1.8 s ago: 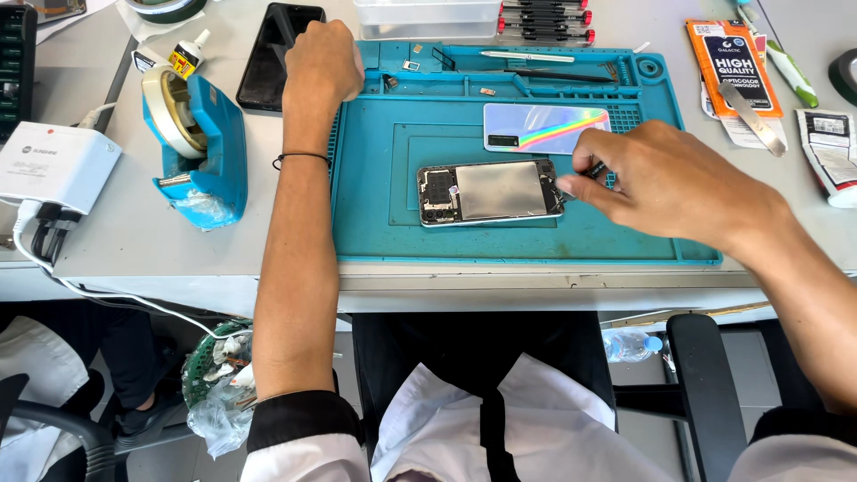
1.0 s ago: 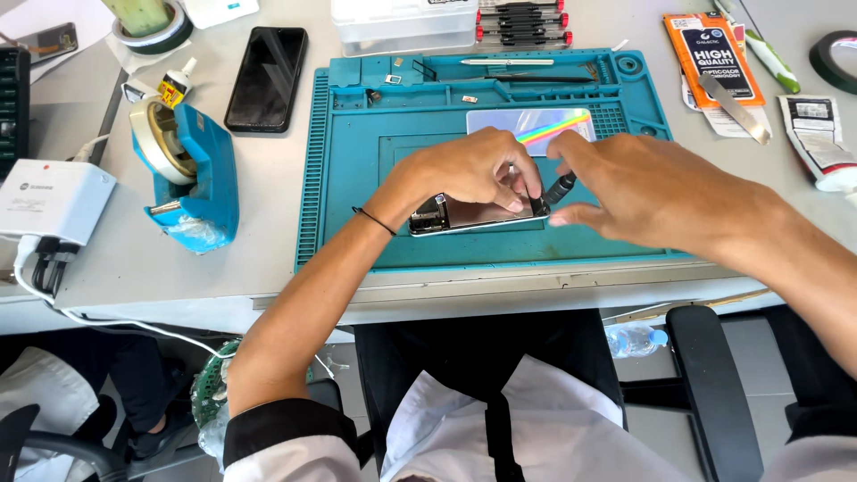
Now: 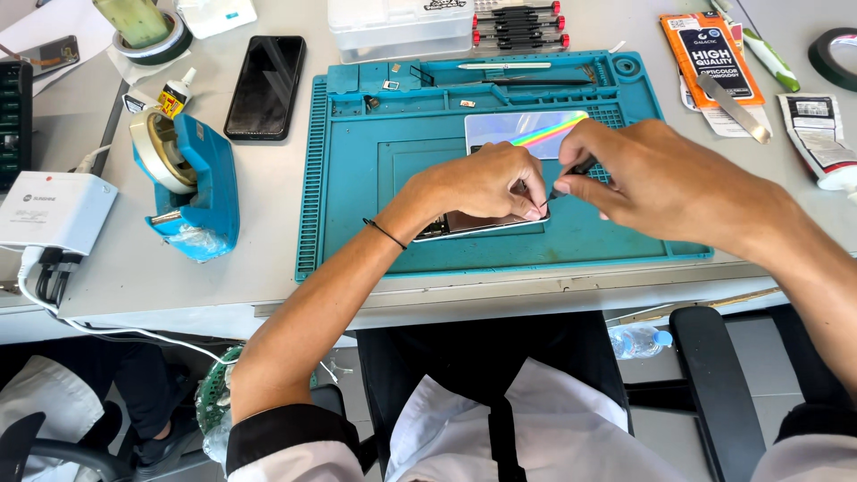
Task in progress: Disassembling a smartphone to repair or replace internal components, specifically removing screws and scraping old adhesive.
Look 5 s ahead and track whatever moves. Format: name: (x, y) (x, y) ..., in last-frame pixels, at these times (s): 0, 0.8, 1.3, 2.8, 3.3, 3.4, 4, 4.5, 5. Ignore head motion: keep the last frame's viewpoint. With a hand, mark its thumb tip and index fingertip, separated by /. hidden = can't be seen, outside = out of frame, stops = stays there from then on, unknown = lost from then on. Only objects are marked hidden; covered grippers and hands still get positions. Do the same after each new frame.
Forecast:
black precision screwdriver: (573, 174) (611, 27) (593, 34) (570, 126) (567, 126) (570, 123) (591, 78) (563, 135) (556, 140)
left hand: (538, 221)/(539, 220) (478, 128)/(487, 138) (337, 109)/(343, 104) (371, 59)/(360, 85) (391, 56)/(396, 81) (439, 74)/(440, 86) (431, 94)/(434, 119) (329, 103)/(346, 97) (345, 103)/(344, 97)
right hand: (565, 193)/(571, 174) (599, 25)/(618, 18) (591, 28)/(609, 18) (554, 123)/(566, 112) (553, 125)/(564, 115) (555, 121)/(568, 112) (576, 61)/(593, 58) (547, 130)/(556, 118) (534, 149)/(548, 137)

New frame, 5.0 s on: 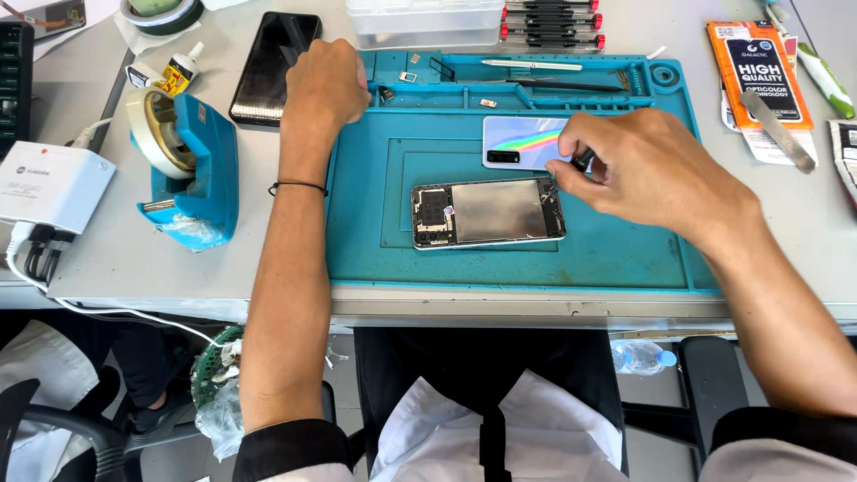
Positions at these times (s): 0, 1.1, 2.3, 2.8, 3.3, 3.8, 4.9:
black precision screwdriver: (580, 162) (578, 159) (577, 159) (575, 165) (571, 178) stops
left hand: (358, 96)/(358, 89) (359, 83)/(373, 80) (528, 192)/(543, 200) (528, 193)/(544, 208) (522, 187)/(543, 209) (534, 207)/(533, 216) (529, 204)/(538, 217)
right hand: (555, 169)/(571, 157) (554, 165)/(568, 151) (557, 183)/(583, 155) (557, 184)/(600, 152) (568, 194)/(587, 159) (580, 203)/(576, 160) (558, 195)/(578, 160)

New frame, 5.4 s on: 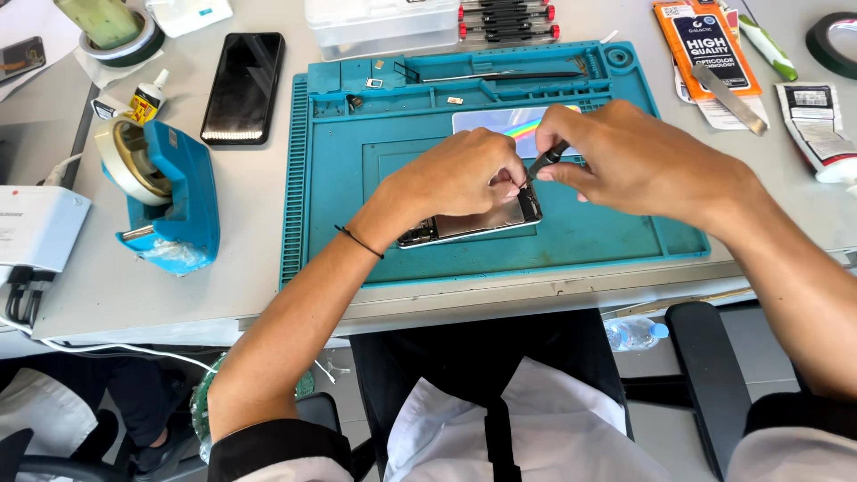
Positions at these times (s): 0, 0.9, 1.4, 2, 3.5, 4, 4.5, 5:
black precision screwdriver: (546, 158) (590, 113) (585, 118) (555, 153) (540, 152) (551, 139) (620, 54) (620, 58)
left hand: (508, 190)/(513, 203) (515, 191)/(505, 180) (517, 187)/(505, 179) (507, 176)/(510, 196) (508, 190)/(514, 197) (517, 189)/(506, 201) (518, 187)/(499, 189) (400, 107)/(417, 103)
right hand: (545, 177)/(555, 152) (593, 119)/(611, 99) (588, 125)/(607, 102) (548, 159)/(559, 145) (530, 169)/(539, 141) (540, 147)/(543, 133) (609, 45)/(622, 40) (603, 54)/(614, 46)

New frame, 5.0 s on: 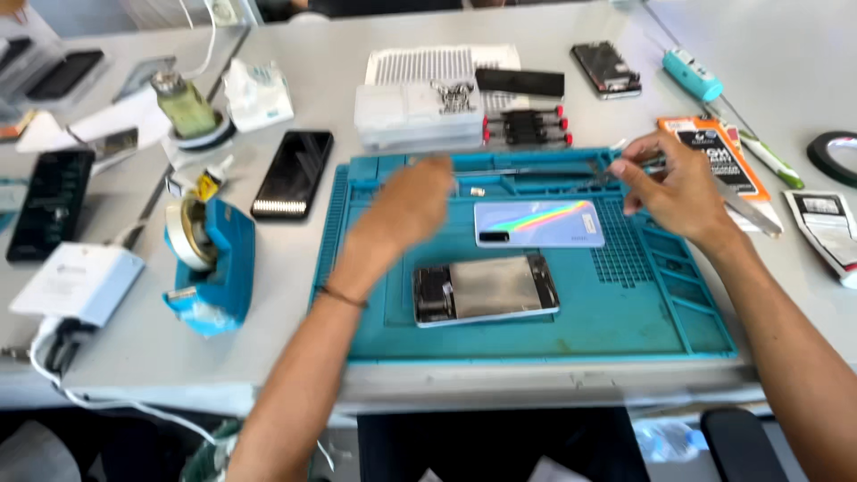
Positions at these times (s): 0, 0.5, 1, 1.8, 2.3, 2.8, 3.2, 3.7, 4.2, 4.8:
black precision screwdriver: (629, 169) (623, 167) (638, 150) (588, 119) (577, 123) (561, 125) stops
light blue phone back cover: (538, 224) (538, 224) (538, 224) (538, 224) (538, 224) (538, 224) (533, 224) (644, 198) (645, 197) (654, 197)
left hand: (427, 200)/(443, 198) (352, 187)/(353, 181) (369, 190)/(359, 185) (366, 164)/(366, 164) (376, 151)/(376, 163) (391, 152)/(392, 161) (387, 155)/(393, 155) (389, 157)/(385, 163) (420, 184)/(406, 210) (381, 316)/(392, 314)
right hand: (612, 167)/(622, 161) (617, 160)/(629, 152) (625, 141)/(638, 138) (573, 108)/(584, 106) (556, 122)/(570, 118) (534, 142)/(565, 102) (521, 245)/(532, 196) (641, 199)/(636, 186) (589, 204)/(598, 167) (481, 325)/(481, 263)

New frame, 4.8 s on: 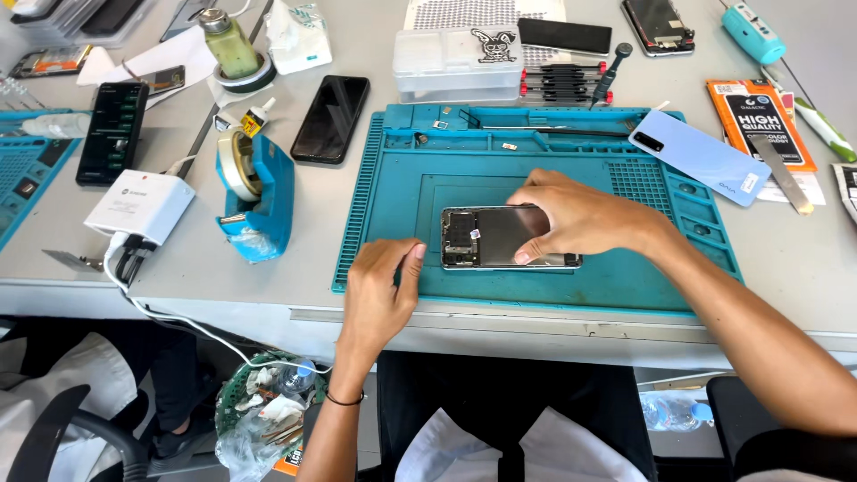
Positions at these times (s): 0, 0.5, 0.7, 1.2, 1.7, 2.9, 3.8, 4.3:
opened smartphone with exposed battery: (510, 238) (532, 195) (525, 207) (528, 215) (485, 230) (493, 232) stops
left hand: (418, 249)/(427, 249) (485, 272)/(487, 250) (528, 273)/(541, 225) (502, 291)/(514, 239) (458, 274)/(414, 184) (471, 276)/(436, 196) stops
right hand: (511, 265)/(514, 211) (550, 196)/(542, 185) (534, 219)/(531, 195) (546, 216)/(532, 196) (502, 213)/(483, 210) (470, 239)/(464, 204) (479, 230)/(465, 195) (488, 229)/(476, 231)

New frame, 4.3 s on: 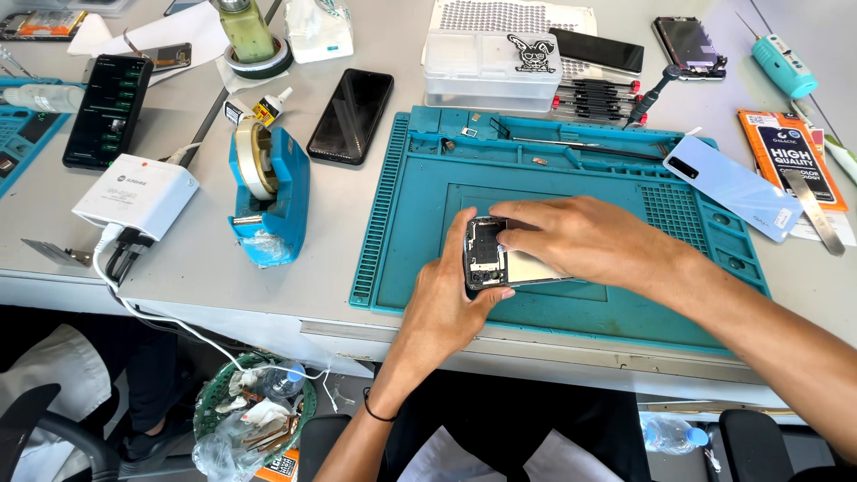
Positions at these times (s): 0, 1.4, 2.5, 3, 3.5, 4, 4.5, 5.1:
black precision screwdriver: (648, 98) (648, 98) (619, 132) (539, 226) (539, 234) (528, 247) (525, 244) (538, 233)
right hand: (524, 249)/(510, 250) (503, 234)/(515, 243) (599, 150)/(647, 76) (522, 243)/(548, 190) (525, 246)/(546, 207) (511, 252)/(537, 246) (526, 267)/(537, 239) (517, 252)/(558, 230)

